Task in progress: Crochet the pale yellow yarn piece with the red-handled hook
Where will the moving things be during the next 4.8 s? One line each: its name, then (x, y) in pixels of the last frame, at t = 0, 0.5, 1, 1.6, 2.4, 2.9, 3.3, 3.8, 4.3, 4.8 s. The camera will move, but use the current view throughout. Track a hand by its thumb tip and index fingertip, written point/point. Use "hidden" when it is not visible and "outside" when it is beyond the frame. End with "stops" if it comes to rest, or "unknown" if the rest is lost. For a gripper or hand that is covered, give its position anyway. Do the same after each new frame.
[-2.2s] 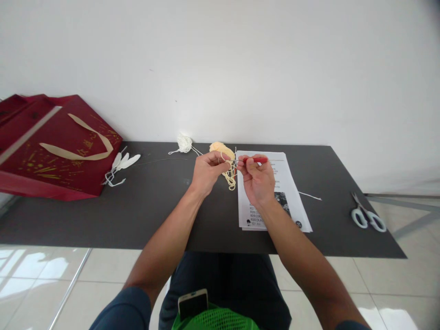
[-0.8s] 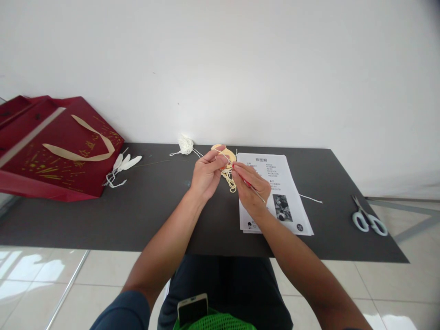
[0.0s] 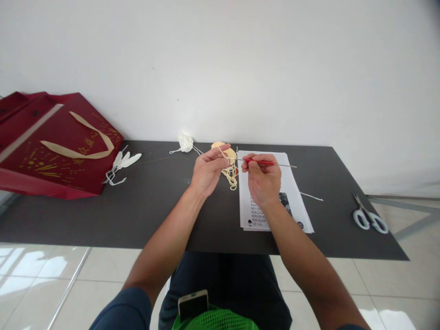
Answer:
red-handled crochet hook: (259, 162) (260, 163) (259, 163) (257, 161) (252, 160) (249, 162) (250, 163) (250, 163) (251, 163) (257, 162)
left hand: (230, 161)/(229, 146) (229, 170)/(233, 157) (225, 173)/(232, 168) (226, 171)/(228, 167) (236, 164)/(236, 152) (235, 165)/(235, 149) (234, 165)/(236, 150) (236, 167)/(236, 150) (235, 164)/(234, 150) (231, 162)/(229, 148)
right hand: (251, 160)/(255, 160) (249, 163)/(255, 163) (251, 164)/(255, 163) (251, 162)/(255, 161) (248, 157)/(247, 158) (241, 162)/(245, 161) (241, 162)/(246, 161) (242, 162)/(247, 162) (246, 160)/(248, 161) (252, 158)/(255, 161)

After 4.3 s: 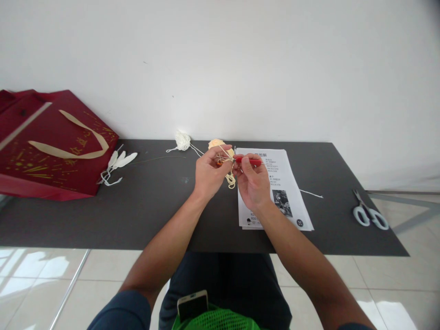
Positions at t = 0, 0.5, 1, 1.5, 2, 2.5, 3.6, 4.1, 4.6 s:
red-handled crochet hook: (250, 160) (255, 160) (259, 164) (253, 174) (244, 181) (253, 162) (261, 157) (252, 157) (252, 159)
left hand: (233, 162)/(231, 148) (228, 160)/(226, 145) (227, 160)/(224, 146) (223, 158)/(219, 147) (226, 156)/(219, 145) (227, 157)/(225, 144) (231, 162)/(229, 150) (228, 157)/(225, 153) (230, 157)/(224, 141)
right hand: (244, 158)/(246, 159) (250, 156)/(253, 159) (250, 159)/(255, 161) (240, 169)/(242, 168) (232, 174)/(229, 168) (242, 161)/(247, 158) (252, 156)/(258, 157) (247, 153)/(248, 156) (246, 154)/(248, 157)

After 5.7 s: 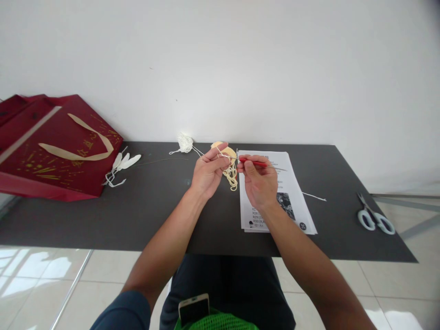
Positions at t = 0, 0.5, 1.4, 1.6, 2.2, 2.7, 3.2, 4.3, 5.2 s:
red-handled crochet hook: (254, 162) (261, 162) (261, 161) (261, 161) (260, 163) (252, 161) (249, 163) (251, 163) (263, 165)
pale yellow yarn crochet piece: (230, 162) (230, 163) (229, 170) (229, 170) (228, 171) (232, 163) (233, 164) (235, 165) (231, 164)
left hand: (231, 159)/(228, 144) (231, 161)/(228, 143) (228, 169)/(231, 165) (228, 169)/(230, 165) (223, 171)/(228, 167) (234, 161)/(234, 157) (236, 163)/(232, 143) (235, 164)/(228, 141) (231, 162)/(224, 142)
right hand: (246, 162)/(250, 159) (251, 160)/(258, 160) (252, 162)/(259, 160) (252, 161)/(259, 161) (250, 164)/(258, 163) (248, 157)/(249, 161) (244, 159)/(247, 160) (245, 160)/(246, 160) (252, 163)/(259, 163)

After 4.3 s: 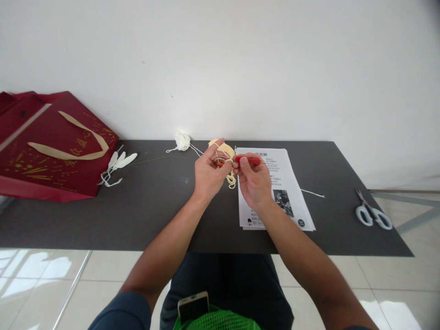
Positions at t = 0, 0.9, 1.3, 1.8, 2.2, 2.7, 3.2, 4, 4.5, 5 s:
red-handled crochet hook: (248, 160) (260, 162) (259, 163) (251, 174) (244, 179) (252, 160) (255, 167) (257, 155) (252, 157) (251, 158)
left hand: (232, 161)/(225, 139) (228, 159)/(220, 139) (229, 159)/(219, 138) (225, 156)/(214, 142) (225, 156)/(218, 143) (228, 158)/(221, 141) (225, 162)/(220, 140) (231, 163)/(229, 153) (229, 159)/(226, 146) (232, 159)/(218, 133)
right hand: (242, 158)/(244, 158) (249, 160)/(256, 160) (249, 160)/(254, 160) (239, 169)/(239, 166) (232, 174)/(230, 168) (244, 159)/(249, 157) (245, 164)/(250, 162) (252, 153)/(254, 155) (248, 154)/(247, 157) (245, 155)/(245, 154)

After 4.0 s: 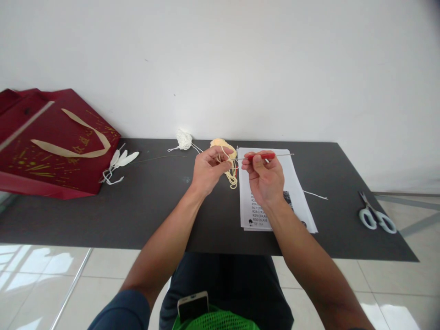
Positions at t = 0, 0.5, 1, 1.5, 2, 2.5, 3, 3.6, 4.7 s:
red-handled crochet hook: (260, 156) (254, 157) (254, 159) (251, 166) (253, 163) (259, 158) (265, 159) (264, 158) (253, 161)
left hand: (233, 163)/(232, 153) (231, 159)/(228, 146) (234, 159)/(220, 132) (231, 155)/(215, 132) (232, 154)/(223, 140) (232, 158)/(223, 140) (232, 163)/(227, 144) (230, 169)/(234, 155) (236, 160)/(225, 137)
right hand: (255, 154)/(257, 156) (251, 154)/(250, 157) (248, 156)/(248, 154) (241, 163)/(241, 156) (244, 161)/(245, 156) (253, 155)/(256, 155) (254, 158)/(261, 158) (259, 158)/(262, 158) (243, 160)/(249, 158)

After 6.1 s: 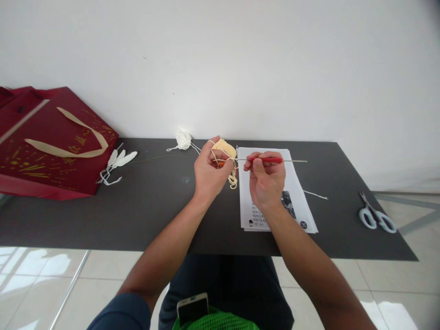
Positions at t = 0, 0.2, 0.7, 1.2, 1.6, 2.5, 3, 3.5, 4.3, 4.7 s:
red-handled crochet hook: (265, 159) (266, 160) (265, 165) (262, 167) (257, 173) (254, 170) (264, 158) (259, 166) (256, 158) (253, 159)
left hand: (233, 160)/(221, 137) (233, 159)/(220, 138) (233, 158)/(221, 140) (232, 157)/(221, 142) (230, 156)/(219, 142) (230, 156)/(222, 143) (236, 159)/(222, 140) (229, 165)/(223, 140) (233, 162)/(231, 152) (233, 158)/(231, 153)
right hand: (256, 158)/(262, 158) (256, 158)/(263, 158) (252, 161)/(261, 160) (250, 163)/(258, 163) (245, 169)/(252, 167) (241, 167)/(248, 164) (250, 158)/(259, 157) (247, 164)/(251, 163) (250, 154)/(251, 157) (248, 155)/(248, 158)

